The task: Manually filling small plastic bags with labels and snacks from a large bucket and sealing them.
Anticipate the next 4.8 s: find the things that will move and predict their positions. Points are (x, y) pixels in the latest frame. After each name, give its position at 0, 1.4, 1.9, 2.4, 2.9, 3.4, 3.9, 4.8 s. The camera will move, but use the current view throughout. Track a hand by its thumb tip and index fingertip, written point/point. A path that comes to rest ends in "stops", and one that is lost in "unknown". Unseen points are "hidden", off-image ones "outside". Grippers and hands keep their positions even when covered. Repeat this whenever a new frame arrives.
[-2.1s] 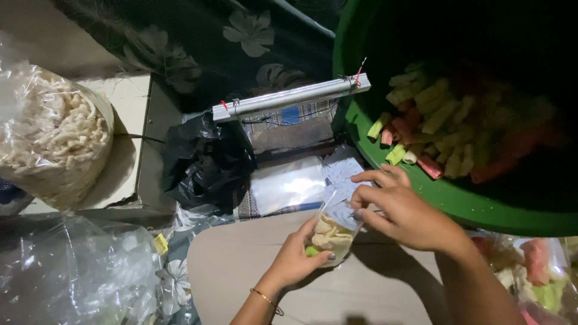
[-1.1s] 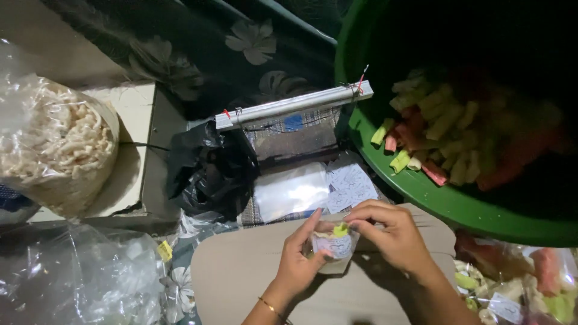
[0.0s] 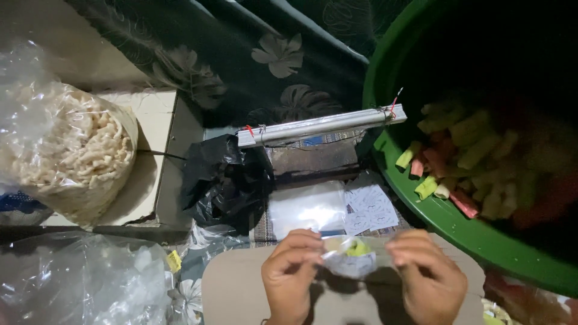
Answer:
small clear bag of green and cream snacks: (350, 255) (345, 239) (323, 198) (318, 177) (317, 173) (317, 173) (313, 179) (304, 223)
white printed paper label: (351, 264) (350, 233) (322, 191) (316, 165) (316, 160) (316, 162) (313, 175) hidden
left hand: (325, 256)/(325, 260) (316, 222)/(316, 222) (291, 176)/(291, 175) (285, 153)/(285, 154) (285, 148)/(284, 150) (285, 149)/(284, 151) (283, 158)/(283, 160) (266, 210)/(267, 214)
right hand: (395, 256)/(390, 261) (368, 208)/(368, 215) (348, 166)/(348, 166) (340, 138)/(342, 140) (339, 134)/(341, 136) (339, 134)/(341, 136) (345, 153)/(344, 148) (412, 252)/(409, 233)

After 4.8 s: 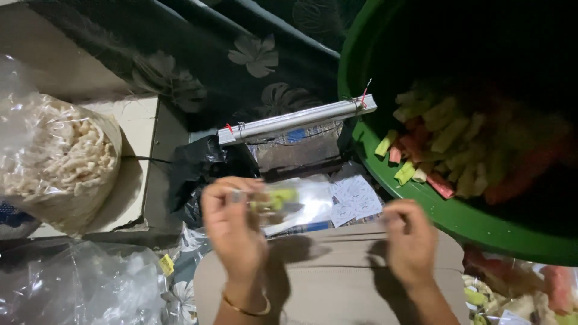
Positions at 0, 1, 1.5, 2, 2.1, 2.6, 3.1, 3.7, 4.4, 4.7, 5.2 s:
small clear bag of green and cream snacks: (278, 202) (494, 307) hidden hidden hidden hidden hidden hidden hidden hidden hidden
small clear plastic bag: hidden hidden hidden (302, 201) (325, 216) (365, 263) (356, 270) (366, 257) (362, 263) stops
left hand: (242, 192)/(243, 195) (302, 212)/(299, 182) (317, 212)/(305, 200) (310, 206)/(311, 207) (328, 212)/(329, 217) (354, 227)/(317, 190) (341, 230)/(333, 210) (331, 233)/(331, 235) (329, 232)/(330, 233) (329, 233)/(331, 233) (323, 228)/(326, 226)
right hand: (384, 224)/(382, 209) (557, 302)/(550, 292) (385, 210)/(377, 194) (371, 209)/(360, 206) (390, 200)/(361, 203) (361, 231)/(353, 209) (355, 234)/(357, 235) (394, 173)/(393, 147) (390, 156)/(377, 138) (398, 160)/(379, 139) (397, 160)/(383, 144)

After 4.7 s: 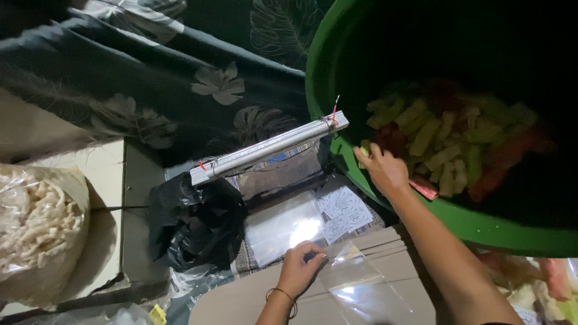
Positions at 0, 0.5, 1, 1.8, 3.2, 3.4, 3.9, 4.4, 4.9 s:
small clear plastic bag: (363, 282) (363, 283) (363, 296) (356, 308) (328, 253) (328, 257) (314, 258) (325, 285) (324, 281)
handful of pink and green snack sticks: (365, 151) (365, 157) (395, 161) (386, 304) (334, 260) (335, 264) (316, 266) (321, 308) (310, 287)
long cream snack stick: hidden hidden hidden (381, 206) (381, 206) (373, 209) (353, 218) (345, 247) (339, 273)
left hand: (323, 256)/(326, 256) (317, 251)/(319, 249) (321, 251)/(326, 245) (347, 290)/(354, 286) (331, 274)/(342, 271) (311, 271)/(321, 267) (325, 282)/(336, 282) (325, 284)/(331, 284) (330, 312)/(298, 234)
right hand: (380, 167)/(359, 150) (379, 168)/(363, 155) (398, 165)/(400, 146) (400, 313)/(390, 298) (362, 208)/(342, 211) (352, 224)/(338, 210) (358, 213)/(362, 187) (332, 280)/(321, 274) (345, 266)/(336, 255)

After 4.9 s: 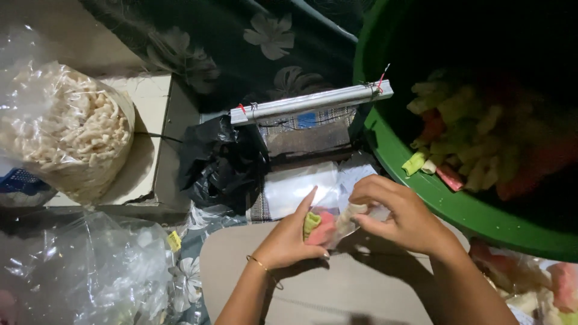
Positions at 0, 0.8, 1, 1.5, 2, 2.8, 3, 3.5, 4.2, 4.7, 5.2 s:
small clear plastic bag: (332, 227) (343, 271) (353, 300) (328, 281) (327, 254) (339, 238) (332, 243) (338, 246) (337, 241) (346, 255) (339, 226)
handful of pink and green snack sticks: (319, 227) (341, 286) (338, 291) (332, 302) (322, 267) (324, 258) (323, 261) hidden hidden hidden hidden
long cream snack stick: (350, 217) (345, 247) (352, 286) (323, 259) (325, 232) (334, 232) (334, 241) (339, 243) (335, 234) (344, 248) (337, 222)
white printed paper label: hidden hidden hidden (357, 185) (366, 173) (338, 233) (329, 253) hidden hidden (344, 267) (329, 229)
left hand: (331, 255)/(316, 185) (333, 299)/(344, 236) (345, 323)/(368, 299) (331, 300)/(341, 275) (330, 285)/(325, 239) (337, 270)/(313, 221) (342, 271)/(311, 215) (319, 250)/(322, 238) (306, 243)/(306, 241) (313, 237)/(314, 240) (315, 226)/(317, 223)
right hand: (356, 216)/(349, 205) (352, 233)/(333, 222) (362, 186)/(345, 178) (357, 196)/(356, 186) (376, 180)/(369, 170) (371, 239)/(361, 207) (353, 229)/(354, 213) (361, 232)/(354, 229) (384, 238)/(380, 236) (395, 241)/(390, 238) (370, 226)/(363, 207)

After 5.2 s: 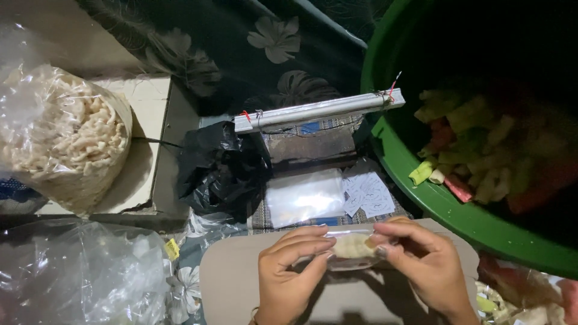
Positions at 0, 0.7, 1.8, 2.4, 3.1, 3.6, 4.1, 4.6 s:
small clear plastic bag: (352, 248) (320, 205) (311, 161) (309, 160) (340, 237) (364, 267) hidden hidden
handful of pink and green snack sticks: hidden (317, 225) (313, 181) (302, 178) (336, 257) hidden hidden hidden
long cream snack stick: (352, 246) (326, 192) (315, 140) (308, 153) (346, 229) (377, 268) hidden hidden
white printed paper label: (340, 249) (323, 208) (311, 157) (307, 169) (348, 258) hidden hidden hidden
left hand: (328, 250)/(331, 247) (300, 183)/(296, 188) (280, 133)/(280, 136) (276, 142)/(277, 148) (278, 234)/(282, 227) (378, 318)/(362, 239) (329, 196)/(332, 191) (316, 198)/(315, 200)
right hand: (384, 248)/(376, 227) (350, 178)/(351, 182) (335, 123)/(335, 125) (337, 137)/(348, 126) (333, 287)/(370, 189) (364, 254)/(344, 228) unknown

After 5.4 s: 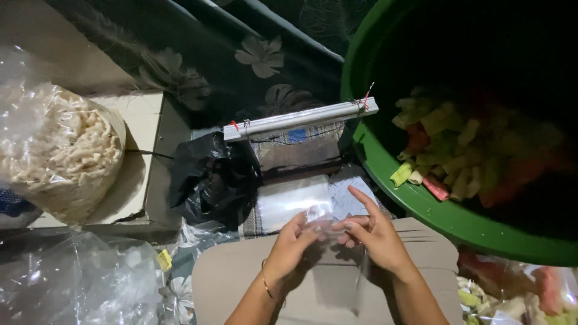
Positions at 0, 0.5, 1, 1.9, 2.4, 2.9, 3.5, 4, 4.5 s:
small clear plastic bag: (336, 257) (326, 248) (346, 267) (353, 285) (350, 274) (347, 284) (349, 283) (339, 244) (355, 237)
handful of cream and green snack sticks: hidden hidden hidden hidden hidden hidden (441, 175) (422, 169) (382, 222)
left hand: (319, 227)/(317, 212) (244, 222)/(254, 212) (334, 269)/(342, 268) (328, 264)/(329, 264) (328, 270)/(331, 272) (314, 278)/(316, 278) (323, 268)/(329, 265) (332, 257)/(336, 252) (353, 234)/(360, 232)
right hand: (347, 224)/(352, 188) (356, 210)/(364, 195) (375, 206)/(353, 185) (387, 207)/(383, 180) (404, 173)/(393, 159) (411, 180)/(408, 177) (451, 161)/(452, 173) (433, 171)/(443, 171) (384, 229)/(383, 218)

